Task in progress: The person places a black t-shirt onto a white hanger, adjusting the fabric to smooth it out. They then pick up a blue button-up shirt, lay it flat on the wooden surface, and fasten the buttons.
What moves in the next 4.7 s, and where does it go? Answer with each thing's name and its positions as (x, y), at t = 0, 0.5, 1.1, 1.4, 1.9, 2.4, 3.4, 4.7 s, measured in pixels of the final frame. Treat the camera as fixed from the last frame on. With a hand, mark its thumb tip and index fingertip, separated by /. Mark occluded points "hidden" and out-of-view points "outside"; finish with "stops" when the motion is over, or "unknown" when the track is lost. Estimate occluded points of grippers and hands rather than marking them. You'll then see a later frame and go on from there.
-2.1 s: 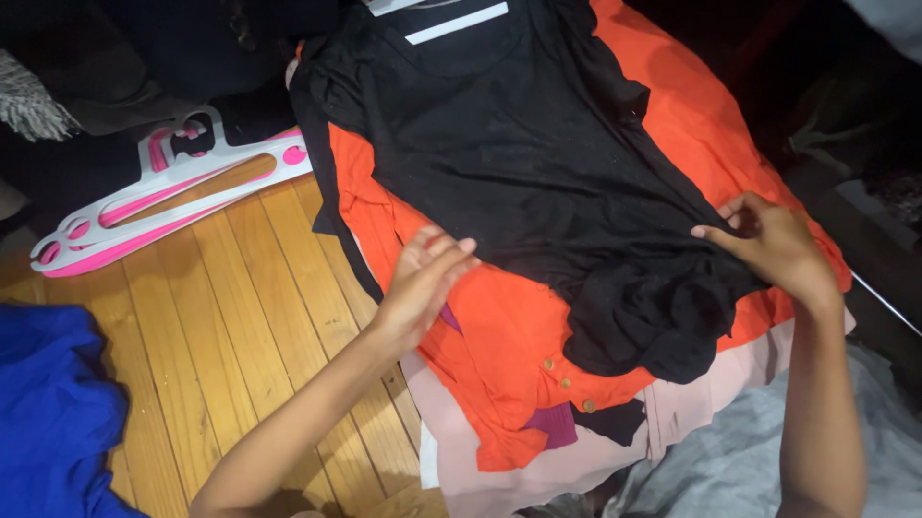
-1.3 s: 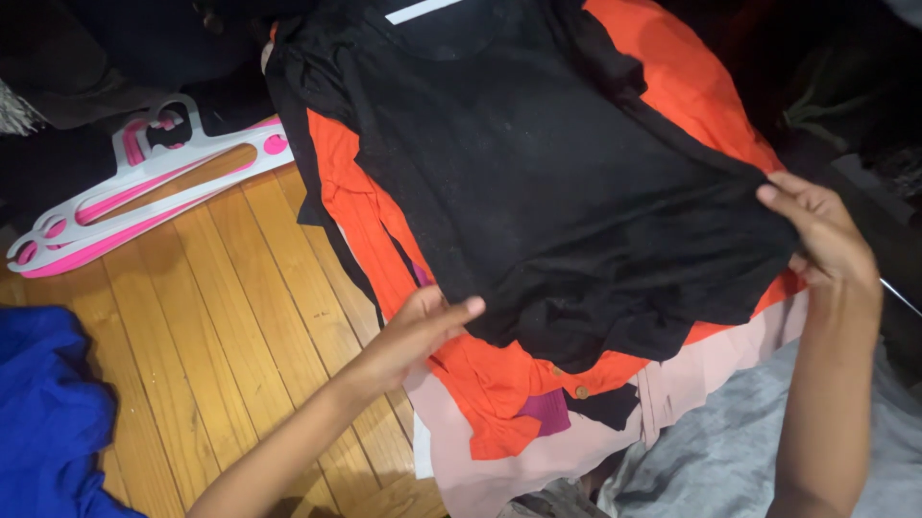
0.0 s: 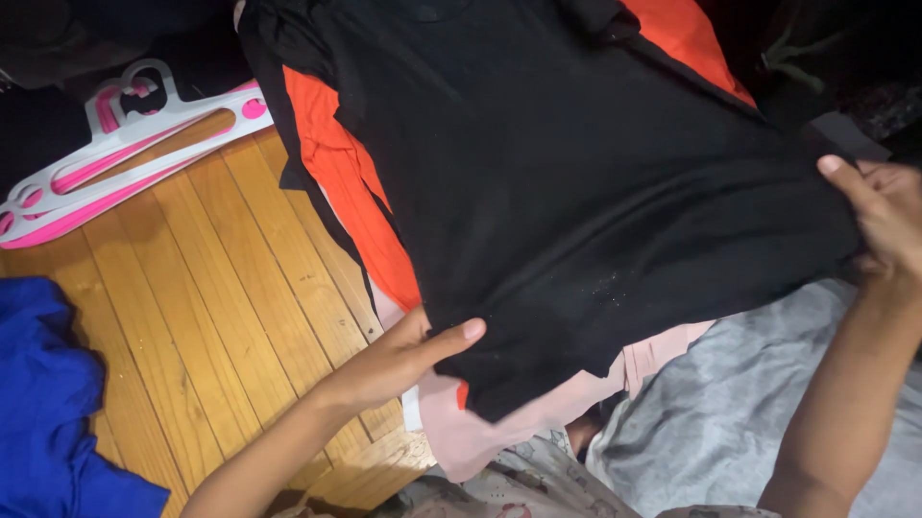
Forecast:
black t-shirt: (555, 165) (547, 177) (551, 180) (556, 189) (551, 184) (530, 183) (517, 161) (508, 164)
left hand: (481, 326)/(504, 290) (486, 341)/(490, 364) (497, 381)/(494, 369) (498, 408)/(496, 388) (483, 404)/(489, 366) (441, 253)/(447, 218) (380, 79)/(310, 17) (361, 106)/(320, 56)
right hand: (825, 160)/(829, 190) (782, 189)/(778, 185) (782, 213)/(807, 228) (797, 214)/(815, 219) (768, 231)/(794, 229) (679, 142)/(702, 111) outside outside

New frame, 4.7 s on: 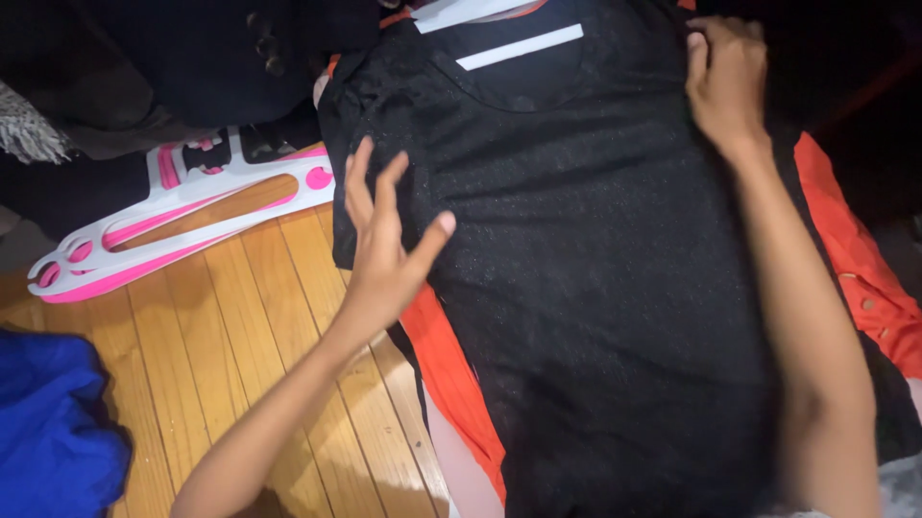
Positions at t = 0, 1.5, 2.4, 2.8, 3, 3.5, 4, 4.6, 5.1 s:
black t-shirt: (598, 295) (572, 266) (580, 255) (592, 264) (608, 265) (613, 296) stops
left hand: (445, 216)/(408, 157) (351, 134)/(334, 69) (390, 41)/(395, 33) (423, 93)/(401, 53) (502, 165)/(455, 121) (518, 277)/(509, 220) (484, 366)/(483, 295) (434, 417)/(419, 355) (182, 488)/(105, 447)
right hand: (700, 39)/(688, 24) (647, 6)/outside outside (586, 35)/(591, 11) (564, 94)/(579, 58) (625, 195)/(650, 140) (622, 255)/(631, 209) (509, 361)/(519, 294) (307, 412)/(275, 360)

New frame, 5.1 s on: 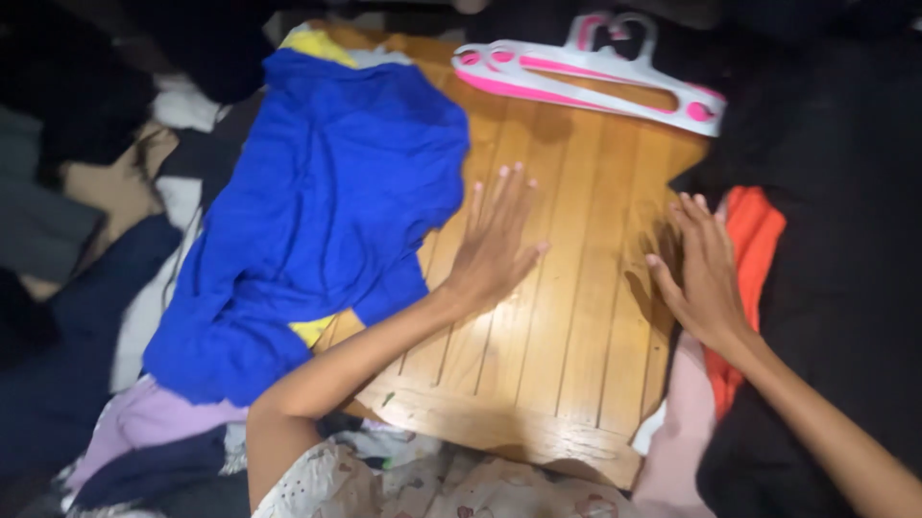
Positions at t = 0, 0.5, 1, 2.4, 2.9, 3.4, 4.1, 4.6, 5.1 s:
blue button-up shirt: (324, 216) (324, 216) (325, 208) (343, 227) (415, 222) (499, 234) stops
left hand: (544, 245)/(532, 183) (375, 206)/(335, 164) (337, 274)/(300, 236) (330, 251)/(329, 235) (517, 248)/(513, 237) (639, 282)/(624, 264) (582, 285)/(591, 261) (594, 282)/(591, 262) (587, 256)/(583, 253)
right hand: (651, 258)/(672, 207) (508, 233)/(505, 195) (460, 207)/(470, 174) (545, 138)/(546, 104) (683, 141)/(688, 121) (783, 160)/(808, 145) (627, 256)/(629, 252) (615, 294)/(635, 293) (611, 286)/(632, 284)

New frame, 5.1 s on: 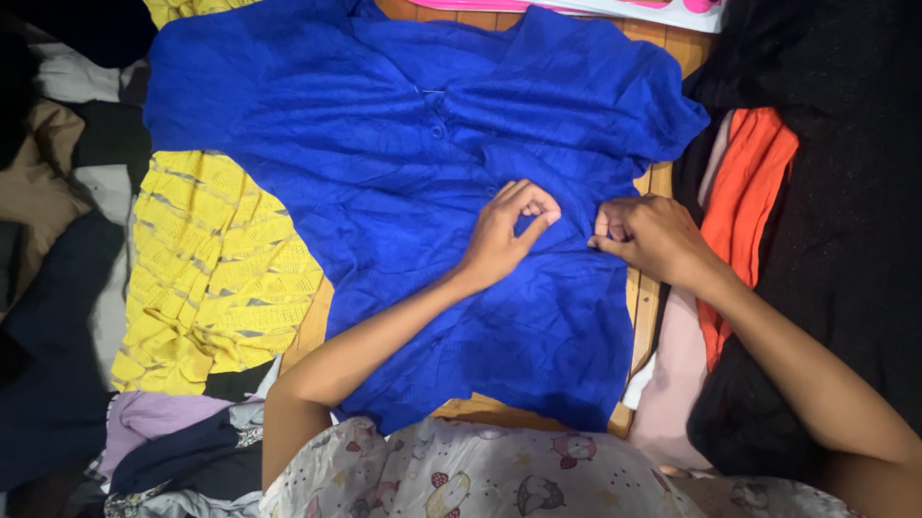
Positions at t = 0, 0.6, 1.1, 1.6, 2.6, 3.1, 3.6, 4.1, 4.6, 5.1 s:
blue button-up shirt: (461, 201) (459, 202) (455, 207) (458, 206) (458, 218) (513, 219) (510, 222) stops
left hand: (559, 217)/(555, 214) (563, 232)/(560, 227) (555, 215)/(553, 213) (541, 209)/(546, 201) (315, 64)/(318, 68) (387, 65)/(398, 65) (508, 158)/(500, 149) (512, 200)/(527, 186) (500, 194)/(492, 194) (510, 186)/(500, 166)
right hand: (591, 242)/(615, 239) (564, 236)/(563, 218) (640, 147)/(634, 149) (653, 94)/(661, 75) (614, 155)/(593, 124) (781, 111)/(769, 58) (596, 188)/(600, 163) (581, 221)/(570, 213) (559, 253)/(570, 259) (535, 179)/(524, 162)

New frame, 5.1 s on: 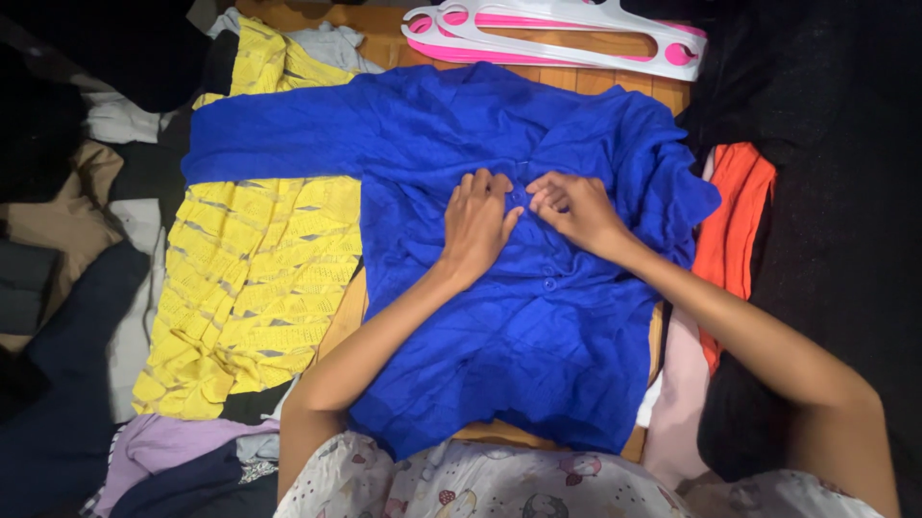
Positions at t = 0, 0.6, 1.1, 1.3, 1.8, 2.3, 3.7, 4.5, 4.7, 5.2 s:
left hand: (518, 214)/(508, 195) (525, 188)/(513, 187) (522, 187)/(507, 191) (520, 189)/(504, 194) (520, 183)/(513, 186) (521, 188)/(516, 188) (522, 188)/(519, 189) (525, 191)/(517, 194) (524, 190)/(516, 194) (518, 184)/(511, 192)
right hand: (541, 207)/(530, 192) (532, 188)/(531, 181) (538, 187)/(535, 182) (535, 190)/(533, 185) (533, 185)/(533, 180) (531, 191)/(531, 186) (531, 190)/(536, 174) (527, 202)/(531, 191) stops

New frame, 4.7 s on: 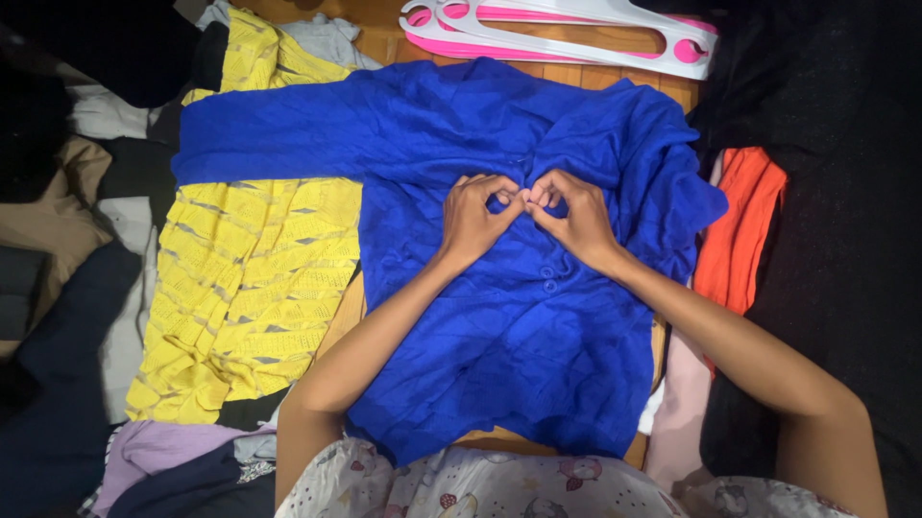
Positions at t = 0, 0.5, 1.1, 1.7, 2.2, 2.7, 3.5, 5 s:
blue button-up shirt: (516, 250) (515, 251) (515, 251) (516, 246) (516, 240) (514, 229) stops
left hand: (527, 195)/(518, 199) (521, 190)/(514, 197) (522, 185)/(513, 192) (477, 153)/(482, 151) (523, 198)/(527, 174) (527, 209)/(524, 188) (528, 197)/(524, 187) (535, 201)/(534, 190)
right hand: (526, 208)/(532, 199) (526, 205)/(532, 196) (532, 192)/(538, 182) (558, 162)/(563, 137) (550, 227)/(546, 153) (566, 176)/(557, 139) (543, 196)/(537, 182) (546, 188)/(542, 187)

